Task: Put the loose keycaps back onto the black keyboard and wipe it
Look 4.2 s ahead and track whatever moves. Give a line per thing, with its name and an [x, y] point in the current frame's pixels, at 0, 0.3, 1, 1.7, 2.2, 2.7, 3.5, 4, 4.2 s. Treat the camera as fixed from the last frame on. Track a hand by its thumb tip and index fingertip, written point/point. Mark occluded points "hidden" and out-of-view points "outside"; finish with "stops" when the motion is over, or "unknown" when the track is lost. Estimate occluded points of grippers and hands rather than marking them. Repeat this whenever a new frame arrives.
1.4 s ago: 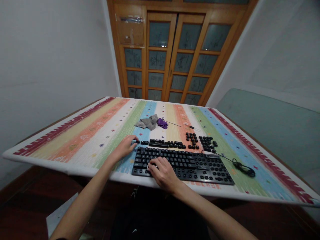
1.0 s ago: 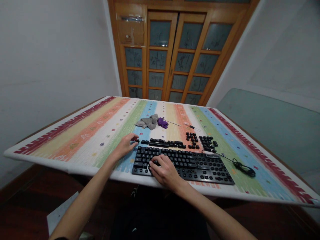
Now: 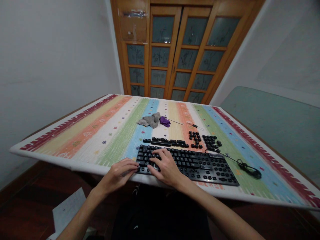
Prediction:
pair of black keycaps: [147, 140] [146, 140] [143, 146] [146, 169] [146, 169] [147, 168] [152, 168] [155, 168] [155, 168]
left hand: [135, 170]/[140, 170] [135, 170]/[139, 170] [135, 167]/[137, 166] [140, 169]/[144, 168] stops
right hand: [148, 166]/[149, 161] [147, 142]/[146, 141] [143, 149]/[143, 147] [147, 175]/[146, 174] [149, 172]/[146, 171] [149, 171]/[147, 173] [149, 174]/[146, 171] [150, 177]/[147, 170] [150, 177]/[147, 170]

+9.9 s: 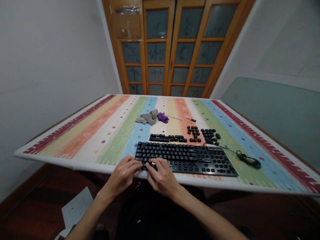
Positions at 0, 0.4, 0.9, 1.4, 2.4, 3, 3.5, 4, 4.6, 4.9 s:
black keycap: [153, 135] [153, 135] [153, 135] [153, 135] [154, 134] [154, 134] [156, 147] [159, 161] stops
few black keycaps: [158, 135] [158, 135] [158, 135] [158, 135] [158, 133] [159, 134] [161, 133] [167, 158] [164, 161] [164, 162]
left hand: [137, 167]/[144, 166] [138, 164]/[140, 161] [138, 166]/[144, 166] [141, 167]/[142, 168] [154, 136]/[155, 136] [153, 137]/[156, 137] [156, 149]/[159, 148] [157, 162]/[160, 163] [151, 162]/[160, 163] [155, 162]/[159, 164]
right hand: [149, 173]/[145, 165] [149, 173]/[145, 165] [149, 173]/[145, 165] [148, 173]/[144, 165] [158, 134]/[158, 133] [159, 136]/[158, 135] [161, 133]/[160, 133] [168, 156]/[166, 156] [166, 162]/[164, 162] [168, 163]/[165, 164]

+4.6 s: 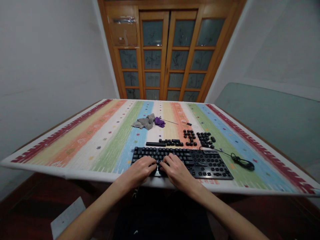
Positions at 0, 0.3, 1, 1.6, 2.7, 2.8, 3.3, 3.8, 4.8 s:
left hand: [148, 168]/[157, 169] [152, 168]/[156, 169] [153, 168]/[155, 167] [153, 168]/[157, 168] [153, 167]/[154, 169] [153, 167]/[154, 169] [152, 167]/[154, 169] [152, 166]/[154, 169] [159, 165]/[161, 164]

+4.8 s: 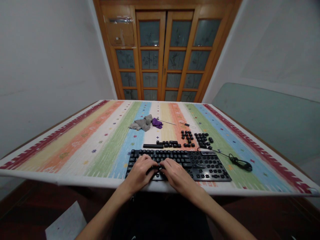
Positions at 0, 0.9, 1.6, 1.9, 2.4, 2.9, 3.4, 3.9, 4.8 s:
left hand: [156, 169]/[158, 168] [157, 171]/[161, 172] [157, 171]/[157, 175] [155, 173]/[158, 172] [148, 142]/[150, 143] [155, 134]/[155, 136] [159, 142]/[159, 143] [159, 141]/[160, 143] [163, 150]/[163, 149]
right hand: [164, 170]/[160, 171] [162, 172]/[159, 173] [164, 173]/[158, 172] [164, 172]/[158, 172] [166, 172]/[160, 174] [160, 173]/[159, 173] [161, 167]/[160, 167] [163, 142]/[162, 143] [164, 142]/[163, 142]

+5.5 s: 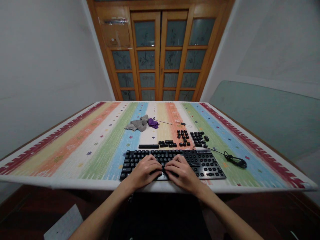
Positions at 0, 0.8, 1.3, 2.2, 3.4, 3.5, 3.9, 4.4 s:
black keycap: [161, 142] [161, 142] [161, 142] [163, 141] [176, 168] [177, 168] [177, 168] [179, 167]
wide black keycap: [170, 142] [170, 142] [170, 142] [171, 141] [184, 168] stops
left hand: [162, 172]/[163, 172] [162, 173]/[160, 175] [161, 143]/[162, 144] [160, 142]/[164, 144] [175, 174]/[176, 176] [175, 173]/[175, 176] [176, 173]/[174, 176] [175, 171]/[176, 173]
right hand: [167, 171]/[164, 171] [165, 172]/[166, 173] [174, 142]/[172, 143] [173, 141]/[170, 142] [187, 170]/[182, 170] stops

